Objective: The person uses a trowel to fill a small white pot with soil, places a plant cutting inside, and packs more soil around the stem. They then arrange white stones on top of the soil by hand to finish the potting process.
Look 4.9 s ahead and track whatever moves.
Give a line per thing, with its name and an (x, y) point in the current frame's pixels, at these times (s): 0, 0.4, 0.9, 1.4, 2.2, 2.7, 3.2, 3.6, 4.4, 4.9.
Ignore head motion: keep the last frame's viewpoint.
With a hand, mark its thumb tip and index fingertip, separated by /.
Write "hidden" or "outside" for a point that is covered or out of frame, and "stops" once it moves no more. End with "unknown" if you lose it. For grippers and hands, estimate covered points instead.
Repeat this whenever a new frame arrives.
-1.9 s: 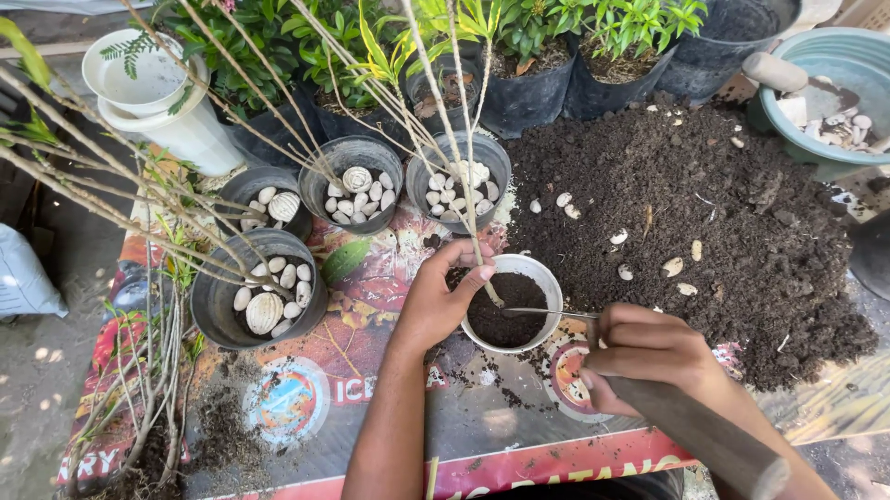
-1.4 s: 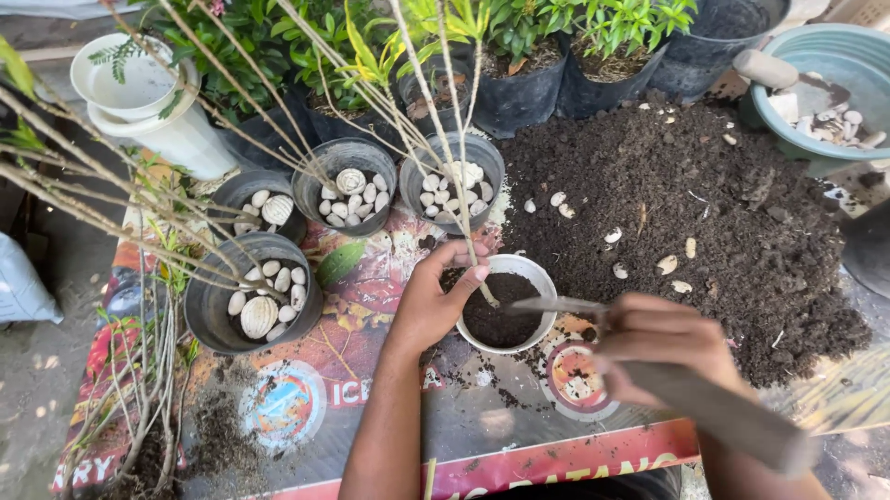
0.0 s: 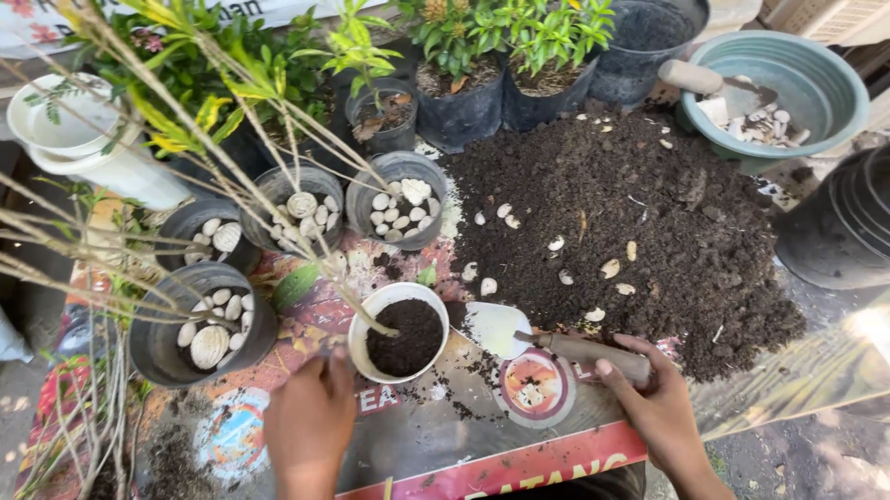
wooden-handled trowel with pale blade: (553, 343) (574, 350) stops
left hand: (349, 356)/(342, 370) (643, 356)/(598, 362) (738, 128)/(747, 120) (704, 136)/(694, 108) (711, 139)/(709, 117) (692, 124)/(697, 119) (689, 144)/(689, 135) (699, 120)/(708, 100) (687, 113)/(709, 99) (692, 117)/(710, 99)
right hand: (604, 365)/(610, 341) (730, 287)/(728, 288) (787, 118)/(787, 117) (729, 136)/(750, 132) (723, 132)/(752, 131) (734, 119)/(738, 117) (722, 123)/(722, 120) (719, 133)/(707, 129) (728, 108)/(740, 116) (711, 133)/(730, 120)

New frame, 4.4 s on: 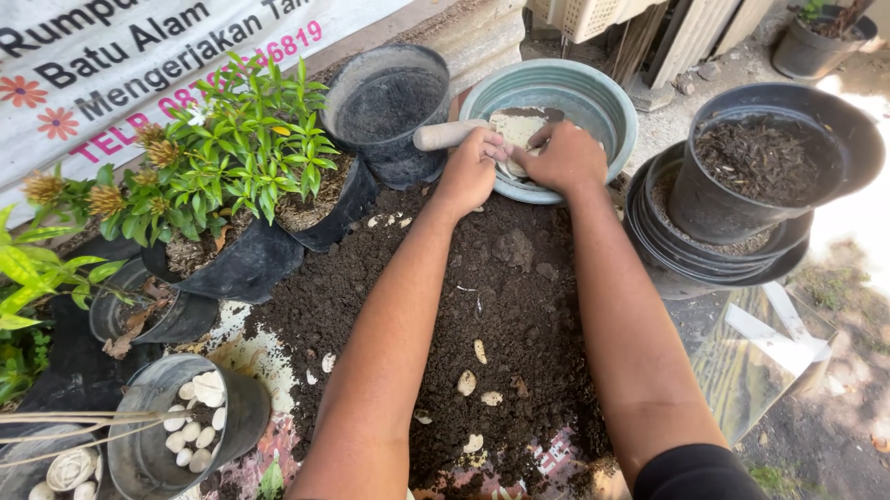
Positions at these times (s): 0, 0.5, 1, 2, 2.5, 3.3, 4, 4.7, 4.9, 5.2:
round white spiral shell stone: hidden hidden (513, 142) (500, 132) (451, 250) outside outside outside stops
left hand: (486, 163)/(502, 143) (492, 165)/(503, 142) (497, 135)/(502, 139) (487, 138)/(497, 141) (431, 257)/(437, 258) outside outside outside outside outside
right hand: (517, 153)/(534, 152) (516, 177)/(530, 156) (524, 143)/(517, 137) (523, 179)/(528, 166) (526, 169)/(523, 162) outside/(385, 499) outside outside outside outside

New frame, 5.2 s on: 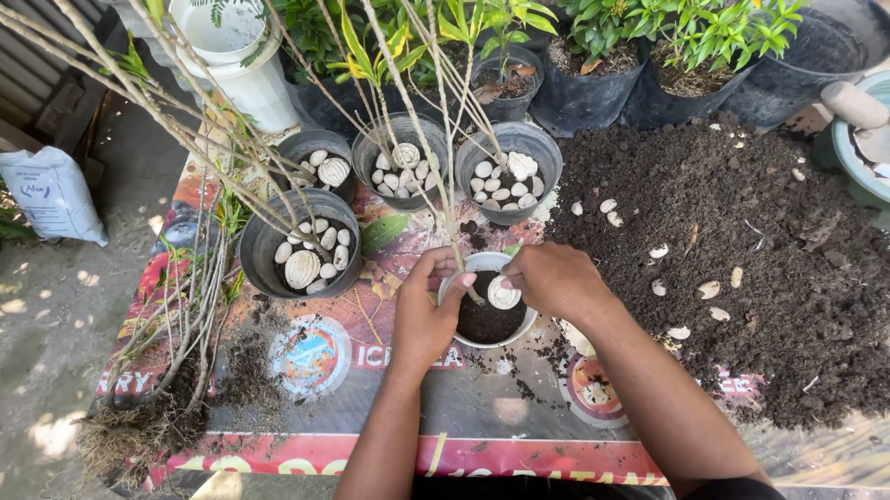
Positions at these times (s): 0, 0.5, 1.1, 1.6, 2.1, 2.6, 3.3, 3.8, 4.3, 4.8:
long branching plant cutting: (424, 143) (437, 148) (440, 146) (440, 147) (440, 149) (444, 150) (443, 149) (433, 149) (436, 150) (447, 153)
round white spiral shell stone: (503, 292) (499, 289) (497, 290) (498, 290) (497, 291) (500, 290) (505, 286) (487, 284) (489, 283) (505, 292)
right hand: (506, 286)/(508, 282) (502, 317)/(500, 282) (514, 306)/(507, 285) (511, 311)/(499, 285) (508, 311)/(494, 284) (511, 310)/(499, 286) (518, 305)/(501, 277) (504, 300)/(476, 274) (505, 298)/(480, 277) (522, 309)/(508, 284)

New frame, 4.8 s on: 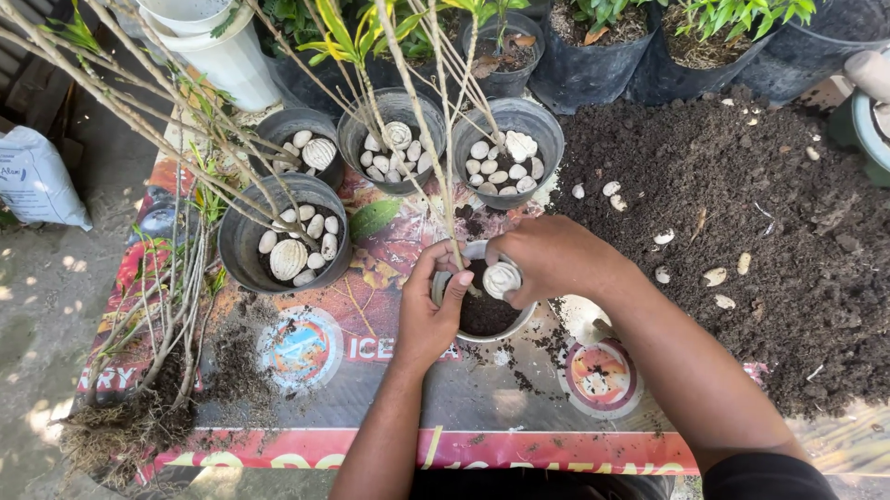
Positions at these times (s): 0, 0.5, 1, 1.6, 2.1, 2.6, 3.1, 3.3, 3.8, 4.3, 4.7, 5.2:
round white spiral shell stone: (502, 281) (494, 304) (491, 308) (498, 306) stops
handful of small white pebbles: hidden hidden hidden (517, 273) (508, 277) (493, 289) (491, 283) (490, 283) (499, 270) hidden hidden hidden
left hand: (471, 273)/(460, 247) (469, 275)/(460, 249) (469, 276)/(458, 250) (469, 278)/(451, 246) (467, 278)/(453, 257) (470, 279)/(455, 260) (439, 265)/(462, 260) (463, 265)/(477, 254) (483, 245)/(486, 232) (482, 242)/(488, 226) (486, 243)/(491, 226) (492, 241)/(491, 229)
right hand: (519, 297)/(505, 271) (509, 321)/(514, 290) (503, 325)/(509, 297) (512, 299)/(512, 275) (514, 296)/(496, 278) (501, 303)/(488, 291) (500, 298)/(483, 285) (505, 296)/(481, 286) (503, 281)/(486, 263) (505, 298)/(511, 277) (514, 313)/(525, 292) (512, 315)/(515, 293)

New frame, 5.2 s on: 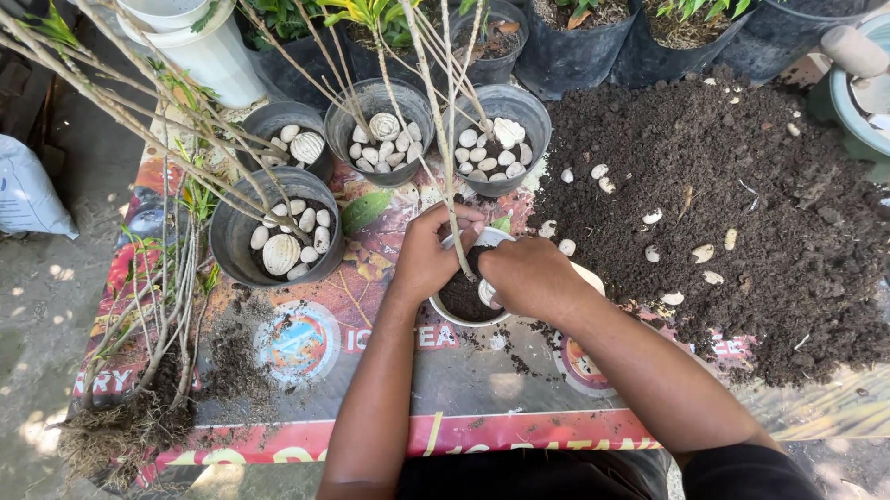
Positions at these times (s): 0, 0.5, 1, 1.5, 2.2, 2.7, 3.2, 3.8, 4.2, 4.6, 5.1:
small white pot: (474, 279) (473, 281) (472, 278) (477, 270) (477, 266) (497, 270) stops
long branching plant cutting: (441, 118) (436, 122) (445, 114) (487, 115) (442, 103) (451, 107) (468, 106) (454, 104) (458, 107) stops
round white spiral shell stone: (489, 293) (487, 294) (486, 292) (492, 287) (497, 282) (511, 283) stops
left hand: (481, 231)/(480, 219) (476, 229)/(476, 220) (481, 230)/(480, 212) (485, 214)/(487, 201) (486, 227)/(487, 203) (493, 226)/(500, 219) (456, 194)/(473, 193) (481, 219)/(477, 213) stops
right hand: (502, 304)/(505, 282) (499, 309)/(491, 272) (496, 309)/(500, 277) (491, 308)/(511, 284) (500, 271)/(507, 261) (520, 282)/(522, 257) (509, 307)/(530, 292) (532, 261)/(510, 236) (519, 270)/(522, 254) (543, 259)/(514, 254) (539, 255)/(532, 244)

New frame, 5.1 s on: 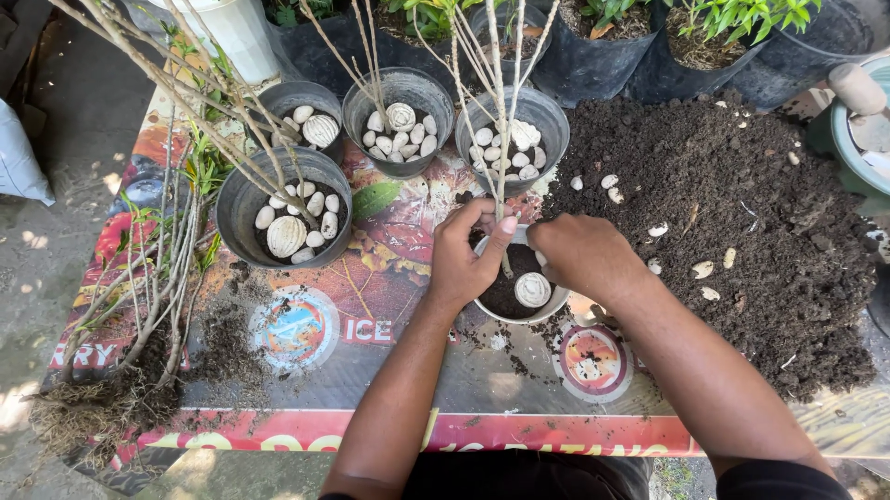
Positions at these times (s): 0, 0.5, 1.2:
right hand: (557, 262)/(551, 250) (554, 274)/(540, 266) (555, 265)/(551, 262)

